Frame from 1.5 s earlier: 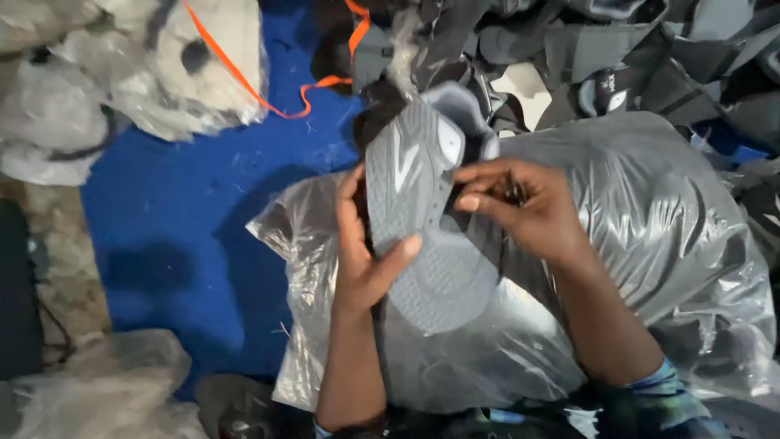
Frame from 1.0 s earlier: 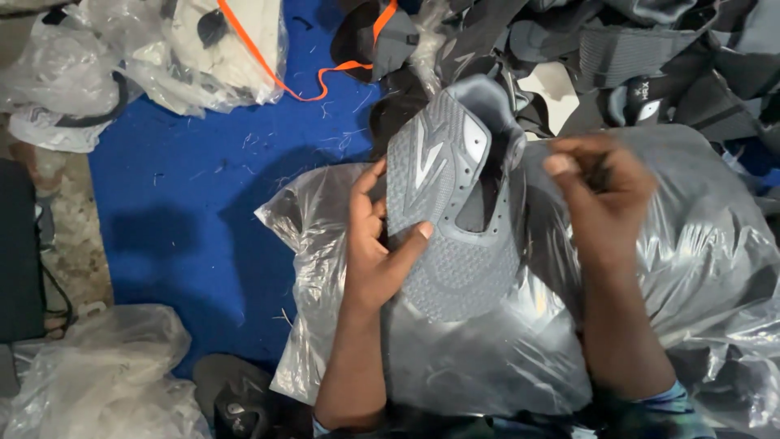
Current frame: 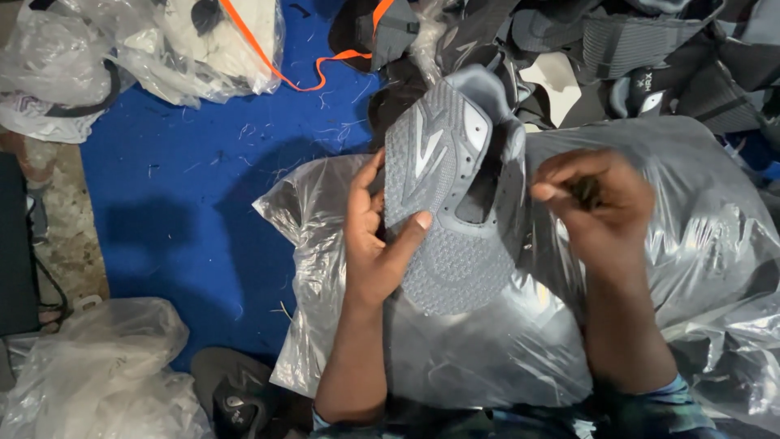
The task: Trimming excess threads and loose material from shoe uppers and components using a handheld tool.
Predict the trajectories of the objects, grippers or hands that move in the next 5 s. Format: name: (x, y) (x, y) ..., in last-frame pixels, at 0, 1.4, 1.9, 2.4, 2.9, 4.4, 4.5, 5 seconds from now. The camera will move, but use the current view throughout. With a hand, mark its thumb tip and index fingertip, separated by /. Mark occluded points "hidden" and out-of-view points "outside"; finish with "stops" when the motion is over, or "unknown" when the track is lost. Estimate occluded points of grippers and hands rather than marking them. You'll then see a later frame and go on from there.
grey knit shoe upper: (453, 195) (448, 154) (472, 117) (444, 127) (455, 127) (460, 135) (447, 153) (449, 173)
green-handled thread snips: (586, 191) (578, 184) (599, 179) (547, 215) (550, 197) (556, 204) (534, 243) (541, 231)
left hand: (427, 215)/(383, 153) (311, 206)/(350, 148) (410, 209)/(398, 161) (371, 194)/(368, 163) (407, 198)/(403, 189) (418, 214)/(408, 190) (389, 221)/(387, 203) (462, 288)/(433, 225)
right hand: (534, 197)/(544, 187) (520, 190)/(550, 183) (552, 169)/(574, 158) (500, 225)/(510, 194) (509, 205)/(516, 182) (518, 211)/(526, 189) (507, 247)/(510, 216) (508, 223)/(497, 208)

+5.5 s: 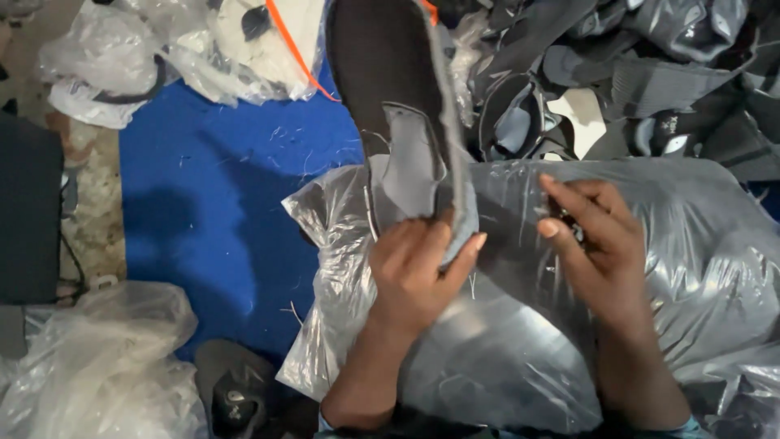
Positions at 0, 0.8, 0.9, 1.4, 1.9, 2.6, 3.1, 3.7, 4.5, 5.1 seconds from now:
grey knit shoe upper: (408, 128) (472, 126) (474, 124) (476, 125) (462, 123) (443, 123) (482, 127) (503, 123) (545, 193) (592, 179)
green-handled thread snips: (580, 238) (567, 246) (578, 247) (572, 252) (609, 255) (645, 243) (573, 249) (583, 252) (600, 234) (653, 239)
left hand: (479, 237)/(455, 212) (496, 244)/(509, 221) (495, 241)/(513, 220) (496, 242)/(504, 228) (500, 252)/(506, 218) (498, 247)/(489, 215) (496, 253)/(506, 226) (489, 239)/(496, 199) (522, 241)/(518, 209) (571, 268)/(563, 233)
right hand: (547, 221)/(550, 179) (525, 250)/(544, 227) (533, 238)/(553, 225) (528, 248)/(553, 230) (575, 229)/(587, 226) (615, 228)/(612, 224) (527, 248)/(554, 223) (550, 241)/(540, 233) (557, 242)/(578, 207) (608, 242)/(618, 216)

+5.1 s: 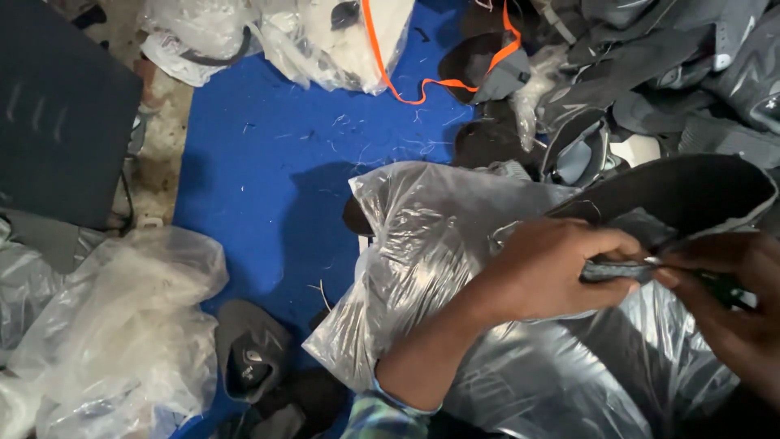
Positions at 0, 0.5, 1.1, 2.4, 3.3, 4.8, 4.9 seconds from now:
grey knit shoe upper: (664, 213) (572, 192) (589, 176) (699, 186) (632, 165) (566, 272) (571, 272)
green-handled thread snips: (713, 284) (683, 258) (647, 260) (672, 294) (659, 293) (716, 306) (693, 299)
left hand: (634, 293)/(629, 259) (524, 171)/(519, 162) (588, 240)/(578, 189) (540, 198)/(531, 144) (556, 208)/(553, 181) (584, 286)/(586, 275) (603, 306)/(614, 276)
right hand: (664, 279)/(680, 256) (611, 247)/(666, 190) (650, 216)/(656, 202) (686, 255)/(699, 275) (624, 281)/(650, 241) (697, 307)/(733, 252) (681, 312)/(709, 258)

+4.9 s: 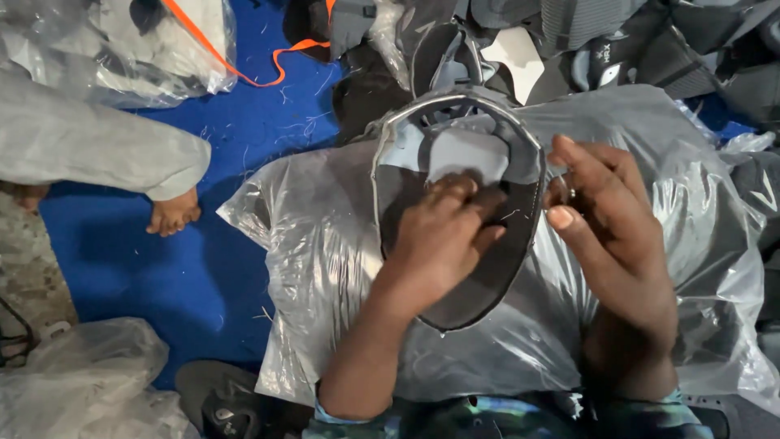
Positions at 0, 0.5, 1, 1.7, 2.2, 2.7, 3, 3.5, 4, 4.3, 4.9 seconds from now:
grey knit shoe upper: (459, 207) (451, 211) (449, 205) (452, 192) (452, 190) (451, 183) (456, 182) (454, 183) (467, 174) (464, 178) (480, 187)
green-handled thread snips: (565, 195) (532, 189) (593, 205) (566, 227) (553, 207) (587, 208) (556, 219) (559, 207) (485, 216) (476, 211) (477, 220)
left hand: (499, 229)/(498, 194) (477, 201)/(473, 197) (511, 225)/(509, 176) (515, 209)/(506, 209) (521, 218)/(514, 216) (506, 193)/(497, 193) (496, 183)/(495, 186) (441, 156)/(445, 155) (454, 150)/(464, 148) (467, 153)/(472, 148) (416, 183)/(404, 155)
right hand: (559, 213)/(567, 147) (539, 176)/(528, 131) (566, 220)/(570, 166) (556, 238)/(555, 199) (550, 217)/(556, 192) (565, 215)/(577, 197) (538, 230)/(545, 207) (533, 218)/(542, 193) (485, 221)/(481, 201) (485, 215)/(489, 213) (487, 236)/(479, 211)

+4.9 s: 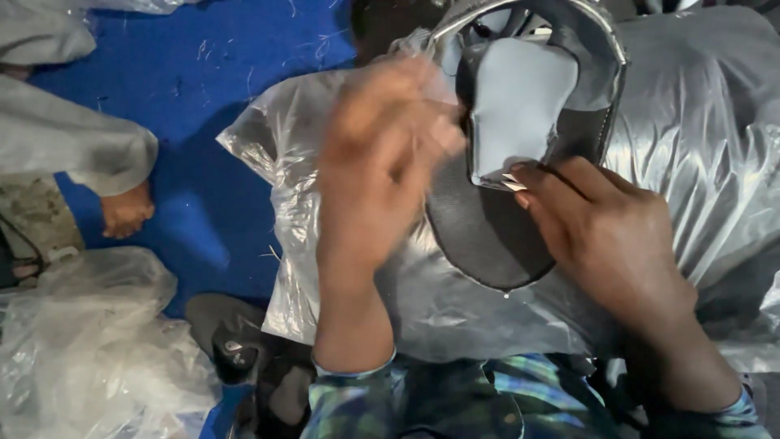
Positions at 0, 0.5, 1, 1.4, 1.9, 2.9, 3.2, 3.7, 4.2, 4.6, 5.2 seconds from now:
grey knit shoe upper: (524, 140) (505, 149) (501, 148) (512, 138) (511, 141) (549, 166) (529, 170) (529, 194) (522, 204) stops
green-handled thread snips: (514, 182) (511, 190) (488, 181) (492, 179) (491, 186) (598, 171) (630, 201) (526, 352) (509, 366) (544, 303) (481, 140)
left hand: (446, 132)/(435, 94) (459, 175)/(453, 172) (466, 175)/(458, 176) (315, 107)/(253, 74) (441, 177)/(397, 179) (464, 176)/(456, 129) (439, 152)/(434, 103) (467, 145)/(442, 87) (453, 128)/(439, 106) (446, 127)/(440, 122) (447, 139)/(441, 124)
right hand: (525, 201)/(519, 170) (506, 201)/(525, 176) (489, 193)/(510, 172) (494, 193)/(508, 180) (494, 199)/(509, 185) (555, 170)/(628, 72) (563, 209)/(587, 140) (542, 340)/(488, 299) (517, 359)/(485, 312) (517, 332)/(494, 267) (481, 156)/(501, 129)

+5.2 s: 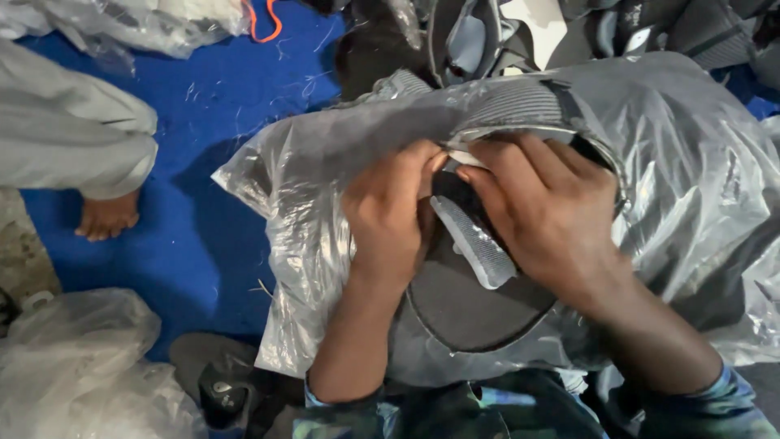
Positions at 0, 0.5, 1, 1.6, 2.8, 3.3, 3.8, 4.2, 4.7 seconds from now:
grey knit shoe upper: (506, 219) (517, 221) (518, 219) (529, 239) (507, 219) hidden hidden hidden hidden
green-handled thread snips: (466, 159) (500, 174) (642, 226) (673, 242) (613, 233) hidden hidden hidden hidden
left hand: (435, 159)/(429, 145) (440, 167)/(434, 155) (422, 156)/(414, 149) (467, 195)/(465, 144) (439, 167)/(430, 116) (475, 174)/(473, 135) (490, 188)/(487, 145) (491, 200)/(485, 155) (485, 187)/(471, 135)
right hand: (466, 174)/(482, 149) (477, 180)/(497, 155) (602, 231)/(630, 177) (648, 208)/(651, 210) (573, 242)/(582, 198) unknown

